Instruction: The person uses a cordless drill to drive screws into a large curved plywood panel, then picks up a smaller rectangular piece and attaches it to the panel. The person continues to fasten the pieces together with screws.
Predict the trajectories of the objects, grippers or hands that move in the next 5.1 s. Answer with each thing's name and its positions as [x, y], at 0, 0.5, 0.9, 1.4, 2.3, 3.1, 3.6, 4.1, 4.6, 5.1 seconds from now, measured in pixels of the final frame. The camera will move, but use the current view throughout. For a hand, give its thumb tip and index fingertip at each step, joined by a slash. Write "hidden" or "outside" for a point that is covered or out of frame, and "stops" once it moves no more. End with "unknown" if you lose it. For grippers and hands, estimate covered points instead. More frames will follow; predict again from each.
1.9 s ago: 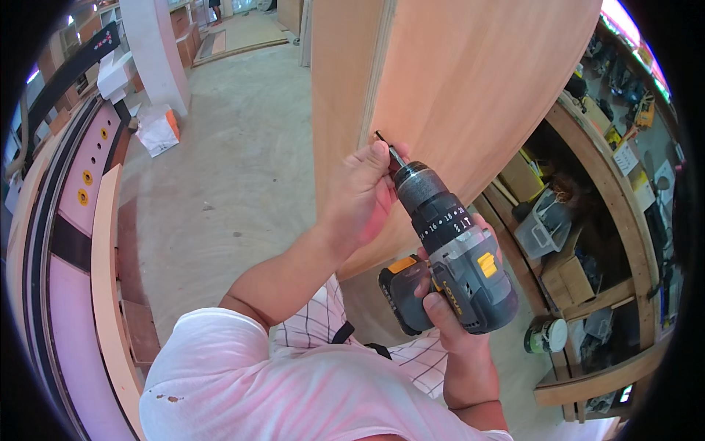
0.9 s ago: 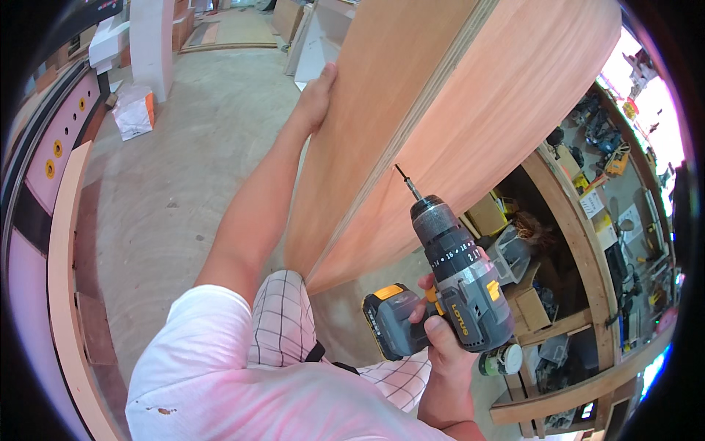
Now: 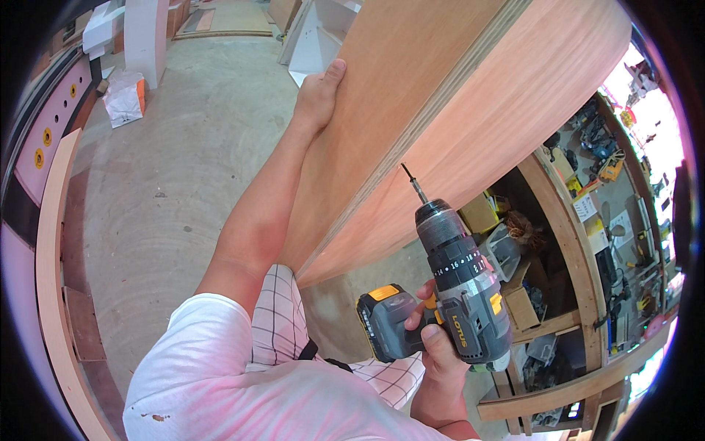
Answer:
grey and yellow cordless drill: [463, 295] [463, 296] [459, 297] [466, 292] [467, 293] [450, 337] [405, 339] [471, 324] [470, 317] [468, 296]
large plywood panel assembly: [463, 121] [462, 124] [462, 121] [468, 126] [474, 124] [453, 126] [426, 133] [433, 124] [446, 128] [466, 120]
left hand: [341, 60]/[345, 82] [343, 60]/[348, 83] [342, 62]/[348, 90] [345, 70]/[352, 84] [347, 71]/[352, 88] [342, 69]/[352, 84] [312, 61]/[327, 76] [310, 56]/[325, 74] [337, 75]/[321, 63] [383, 175]/[348, 53]
right hand: [424, 325]/[472, 262] [425, 326]/[470, 264] [421, 325]/[472, 261] [434, 321]/[465, 260] [433, 323]/[453, 272] [442, 334]/[455, 330] [394, 341]/[415, 339] [465, 333]/[476, 315] [454, 342]/[482, 288] [447, 329]/[482, 262]

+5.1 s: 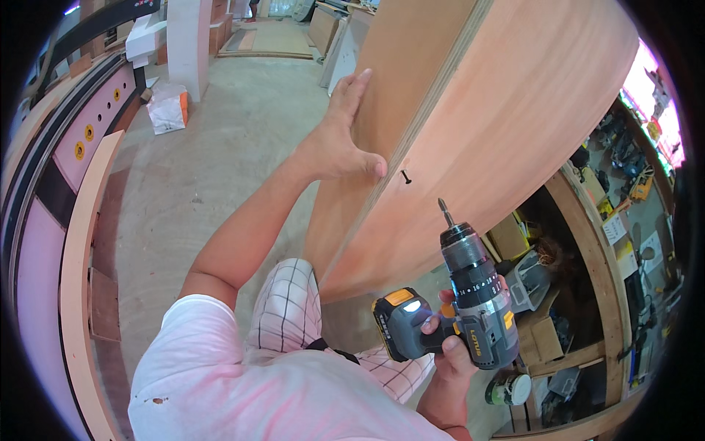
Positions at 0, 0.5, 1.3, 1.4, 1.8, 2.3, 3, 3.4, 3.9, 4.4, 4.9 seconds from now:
large plywood panel assembly: [479, 132] [471, 133] [476, 128] [475, 123] [473, 110] [464, 106] [471, 91] [468, 84] [472, 89] [471, 93] [469, 94]
left hand: [391, 182]/[363, 71] [389, 187]/[361, 74] [392, 187]/[364, 75] [393, 187]/[363, 74] [395, 187]/[365, 71] [399, 189]/[366, 79] [403, 174]/[370, 78] [405, 180]/[368, 77] stops
right hand: [445, 339]/[493, 275] [434, 327]/[482, 265] [428, 327]/[484, 268] [426, 327]/[485, 270] [443, 309]/[486, 265] [430, 332]/[501, 276] [437, 329]/[506, 266] [438, 328]/[506, 265] [432, 327]/[494, 273] stops

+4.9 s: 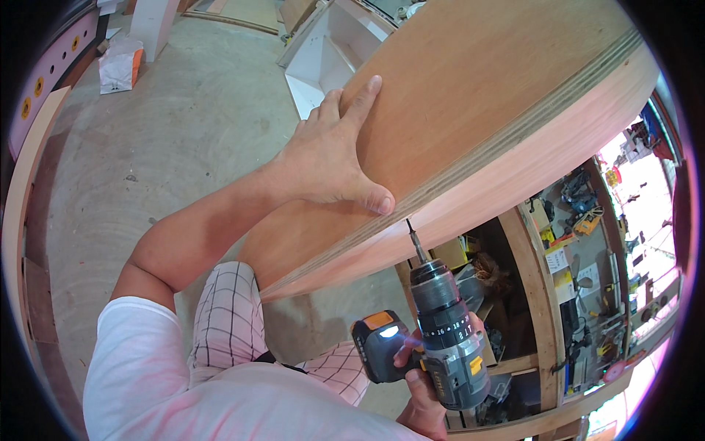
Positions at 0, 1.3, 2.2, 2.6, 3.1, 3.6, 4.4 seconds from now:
grey and yellow cordless drill: [445, 344] [438, 360] [449, 354] [456, 340] [449, 359] [440, 353] [452, 333]
large plywood panel assembly: [479, 138] [484, 145] [484, 147] [489, 146] [481, 147] [494, 124] [493, 121]
left hand: [387, 216]/[363, 83] [385, 52]/[382, 91] [385, 49]/[382, 83] [391, 56]/[390, 91] [387, 63]/[378, 84] [464, 197]/[509, 110] unknown
right hand: [402, 371]/[463, 313] [402, 368]/[418, 401] [399, 367]/[389, 348] [422, 375]/[457, 310] [438, 365]/[445, 348] [430, 358]/[438, 344] [442, 346]/[453, 323]

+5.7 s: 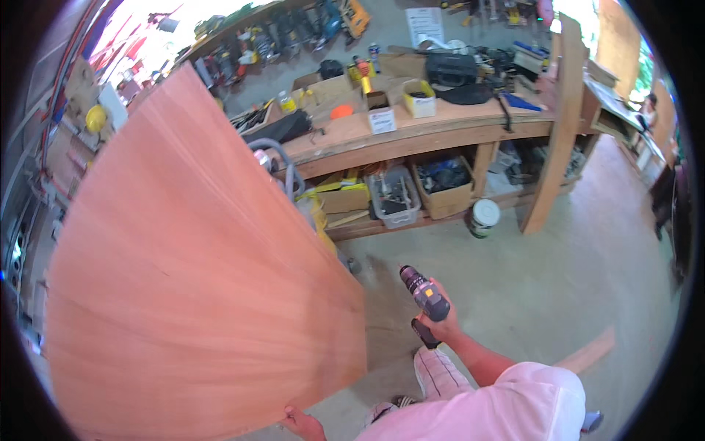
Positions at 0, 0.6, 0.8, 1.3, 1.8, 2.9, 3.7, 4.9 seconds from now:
grey and yellow cordless drill: [426, 300] [481, 158] [463, 104] [437, 87] [437, 90] [436, 77] [436, 77] [469, 86]
large plywood panel assembly: [198, 287] [206, 280] [209, 289] [209, 300] [240, 282] stops
left hand: [288, 405]/[283, 401] [278, 396]/[275, 395] [267, 409]/[262, 410] [255, 435]/[257, 440] [287, 421]/[298, 431] [365, 328]/[366, 336] [424, 128]/[423, 125] [458, 327]/[460, 324]
right hand: [421, 317]/[433, 280] [470, 171]/[491, 144] [453, 116]/[469, 95] [432, 95]/[442, 78] [431, 103]/[441, 90] [373, 122]/[374, 123] [423, 127]/[425, 130] [475, 103]/[459, 97]

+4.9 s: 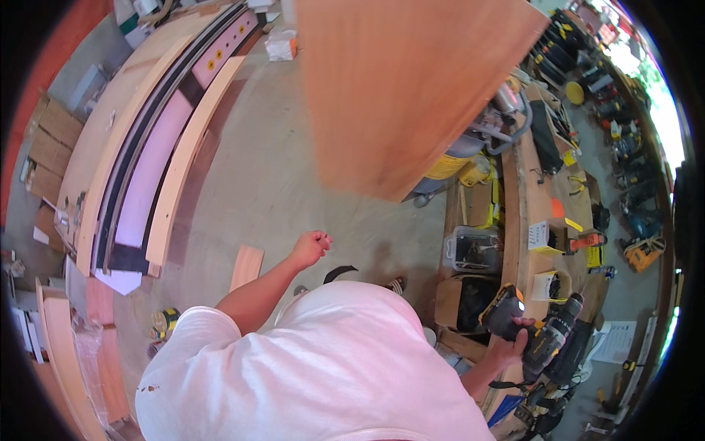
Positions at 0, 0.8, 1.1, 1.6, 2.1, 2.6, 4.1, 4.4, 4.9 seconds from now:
grey and yellow cordless drill: [542, 336] [379, 269] [356, 285] [340, 282] [322, 216] [315, 191] [323, 195] stops
black screw: hidden hidden [205, 217] [222, 211] [233, 143] [283, 125] [324, 154] stops
left hand: [328, 241]/[329, 245] [227, 226]/[236, 228] [224, 213]/[236, 214] [240, 208]/[251, 211] [245, 150]/[253, 153] [296, 138]/[301, 143] [330, 158]/[333, 163] stops
right hand: [523, 333]/[536, 319] [347, 297]/[355, 269] [334, 304]/[338, 274] [322, 300]/[319, 267] [311, 239]/[307, 212] [296, 208]/[332, 183] [313, 198]/[334, 191] stops

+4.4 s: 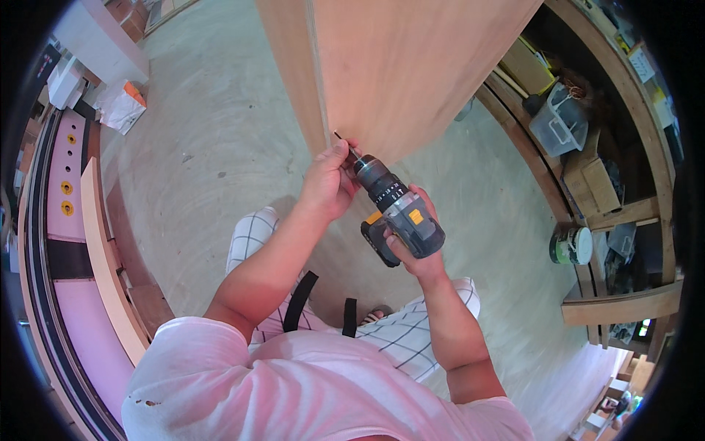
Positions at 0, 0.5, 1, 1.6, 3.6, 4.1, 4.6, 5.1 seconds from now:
grey and yellow cordless drill: [403, 214] [403, 213] [401, 211] [402, 208] [434, 211] [425, 199] [421, 218] [423, 225]
large plywood panel assembly: [397, 61] [397, 61] [397, 61] [397, 61] [375, 32] [394, 13] outside [404, 35]
left hand: [339, 138]/[353, 142] [346, 133]/[360, 138] [347, 134]/[361, 134] [348, 134]/[358, 136] [352, 134]/[294, 77] [253, 47]/[279, 39] [259, 47]/[283, 43] [307, 66]/[304, 58]
right hand: [390, 238]/[411, 187] [389, 234]/[412, 185] [386, 234]/[410, 186] [386, 232]/[408, 185] [423, 213]/[446, 201] [407, 202]/[440, 199] [401, 218]/[427, 220] [380, 247]/[385, 249]

